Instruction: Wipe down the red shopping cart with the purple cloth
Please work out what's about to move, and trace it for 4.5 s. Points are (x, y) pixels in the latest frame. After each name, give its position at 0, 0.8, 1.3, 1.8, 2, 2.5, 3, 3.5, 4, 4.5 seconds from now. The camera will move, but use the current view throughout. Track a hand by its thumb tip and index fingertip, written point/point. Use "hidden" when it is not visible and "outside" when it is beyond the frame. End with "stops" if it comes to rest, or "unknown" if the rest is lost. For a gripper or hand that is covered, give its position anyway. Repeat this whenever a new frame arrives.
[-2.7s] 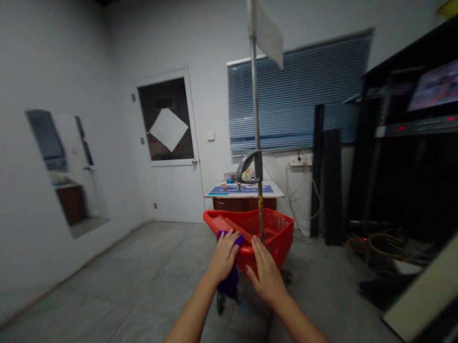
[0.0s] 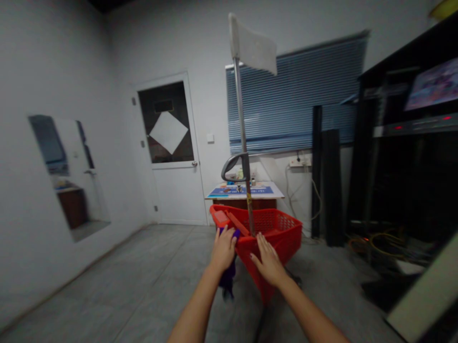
red shopping cart: (260, 240) (264, 245) (268, 248) (268, 251) (269, 252) (277, 257) (283, 262) (285, 265) (284, 262) (284, 261)
purple cloth: (228, 259) (220, 253) (212, 254) (216, 258) (216, 255) (215, 254) (217, 254) (219, 254) (231, 254) (234, 259)
left hand: (235, 238)/(237, 231) (226, 246)/(230, 235) (222, 245)/(226, 233) (221, 244)/(223, 232) (222, 244)/(223, 232) (224, 246)/(225, 233) (227, 248)/(229, 235) (228, 253)/(231, 238) (246, 261)/(251, 248) (254, 260)/(254, 244)
right hand: (252, 255)/(257, 235) (241, 258)/(246, 239) (234, 263)/(240, 240) (235, 263)/(241, 242) (234, 263)/(241, 243) (235, 268)/(242, 244) (236, 270)/(242, 245) (237, 272)/(242, 245) (258, 274)/(261, 249) (266, 275)/(269, 252)

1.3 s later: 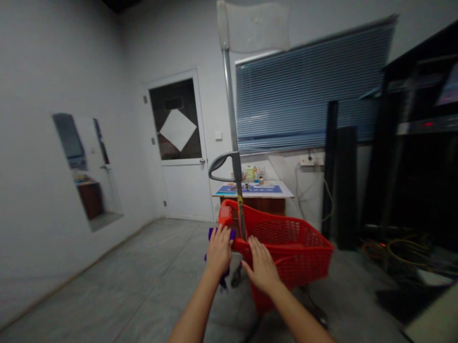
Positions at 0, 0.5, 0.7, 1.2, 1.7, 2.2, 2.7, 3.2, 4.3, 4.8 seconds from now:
red shopping cart: (278, 248) (278, 250) (280, 251) (288, 257) (294, 263) (297, 266) (295, 262) (295, 261) (288, 261) (287, 261)
purple cloth: (221, 250) (225, 254) (224, 251) (224, 250) (226, 250) (228, 250) (240, 251) (243, 256) (237, 259) (238, 258)
left hand: (231, 242)/(235, 230) (230, 241)/(232, 229) (230, 241)/(232, 229) (233, 242)/(234, 229) (236, 245)/(238, 232) (237, 250)/(240, 235) (255, 259)/(260, 246) (263, 258)/(263, 243) (257, 256)/(257, 243) (255, 256)/(257, 244)
right hand: (243, 260)/(248, 238) (244, 260)/(250, 239) (243, 260)/(250, 240) (244, 265)/(250, 241) (244, 267)/(251, 242) (245, 269)/(251, 243) (267, 273)/(270, 248) (275, 274)/(278, 251) (269, 275)/(272, 251) (269, 276)/(272, 251)

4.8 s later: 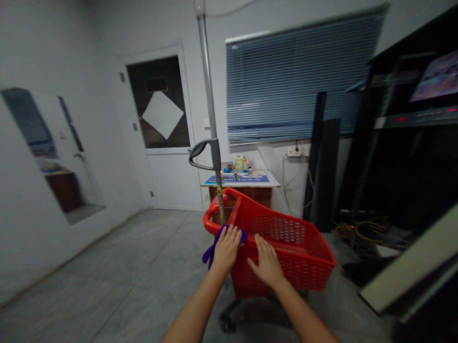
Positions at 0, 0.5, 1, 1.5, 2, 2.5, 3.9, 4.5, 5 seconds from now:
red shopping cart: (269, 244) (268, 244) (259, 243) (258, 245) (257, 245) stops
purple cloth: (223, 244) (228, 248) (230, 251) (226, 251) (232, 253) (228, 253) (233, 255) stops
left hand: (240, 241)/(241, 230) (245, 245)/(247, 234) (243, 248)/(245, 237) (244, 249)/(245, 237) (246, 249)/(247, 238) (244, 249)/(246, 238) (248, 252)/(252, 241) stops
right hand: (252, 258)/(255, 236) (259, 259)/(261, 238) (250, 265)/(251, 241) (254, 264)/(256, 241) (256, 267)/(258, 243) (256, 268)/(258, 243) (263, 272)/(263, 245) (262, 270)/(263, 246) (268, 269)/(269, 247)

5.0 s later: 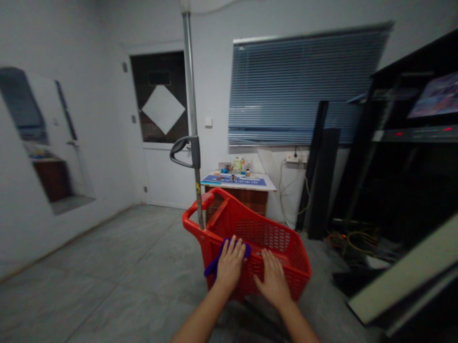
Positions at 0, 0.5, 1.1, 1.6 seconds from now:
purple cloth: (227, 256) (235, 259) stops

